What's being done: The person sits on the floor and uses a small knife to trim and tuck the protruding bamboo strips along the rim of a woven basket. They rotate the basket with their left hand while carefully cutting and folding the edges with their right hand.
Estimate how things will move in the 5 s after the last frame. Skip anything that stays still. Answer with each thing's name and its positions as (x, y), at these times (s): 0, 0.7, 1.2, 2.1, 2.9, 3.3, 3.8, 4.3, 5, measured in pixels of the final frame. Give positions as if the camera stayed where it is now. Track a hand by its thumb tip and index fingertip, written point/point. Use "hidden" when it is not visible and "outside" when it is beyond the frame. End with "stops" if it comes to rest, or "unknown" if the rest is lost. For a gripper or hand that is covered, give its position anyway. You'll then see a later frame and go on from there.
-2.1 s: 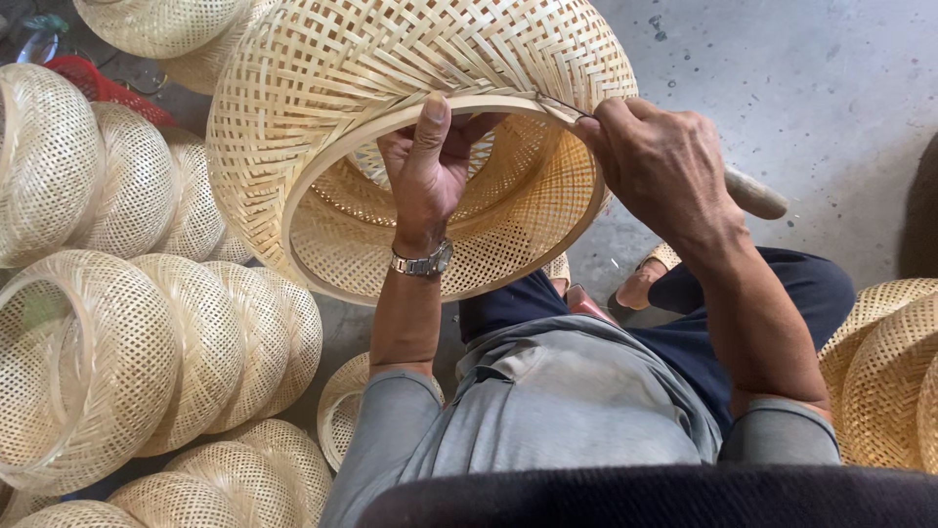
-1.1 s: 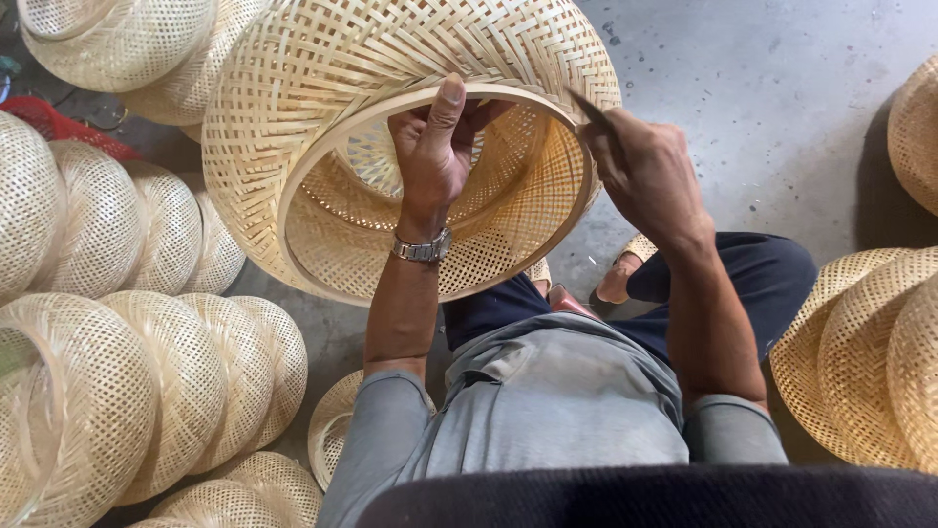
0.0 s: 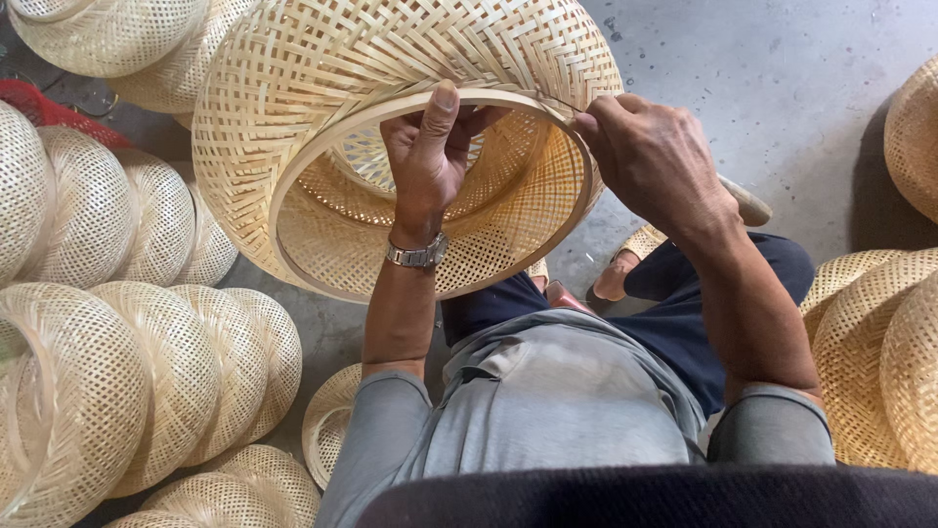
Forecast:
round woven bamboo basket: (406, 129) (404, 127) (405, 130) (405, 135) (400, 138) (396, 127) (397, 126) (372, 133) (356, 159)
small knife with wooden handle: (657, 155) (648, 137) (643, 152) (604, 145) (595, 146) (593, 138) (591, 132) (580, 143) (601, 146)
left hand: (446, 94)/(464, 78) (433, 94)/(456, 77) (456, 98)/(476, 89) (464, 101)/(484, 87) (461, 105)/(481, 90) (465, 99)/(469, 87) (474, 91)/(478, 59) (467, 114)/(451, 102) (438, 127)/(431, 107)
right hand: (572, 124)/(601, 134) (578, 111)/(593, 136) (581, 131)/(590, 111) (545, 130)/(561, 92) (532, 127)/(558, 84) (542, 124)/(559, 88) (541, 114)/(559, 79) (521, 130)/(529, 95) (512, 139)/(543, 143)

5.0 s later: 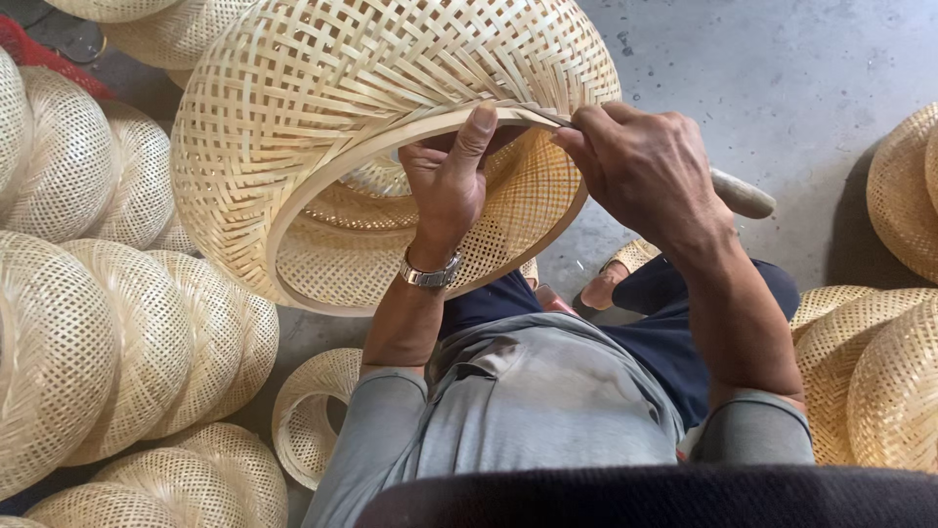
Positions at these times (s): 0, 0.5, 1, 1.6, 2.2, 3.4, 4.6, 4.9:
small knife with wooden handle: (648, 155) (625, 151) (606, 150) (595, 150) (601, 154) (659, 148) (610, 160) (606, 170)
left hand: (484, 117)/(478, 95) (479, 117)/(469, 85) (476, 119)/(470, 89) (476, 118)/(470, 86) (473, 117)/(472, 96) (470, 122)/(458, 94) (466, 117)/(477, 117) (467, 115)/(482, 134)
right hand: (557, 137)/(586, 145) (558, 122)/(583, 141) (542, 147)/(536, 95) (539, 152)/(525, 84) (535, 158)/(529, 97) (557, 137)/(585, 127) (546, 135)/(573, 137) (544, 136)/(572, 149)

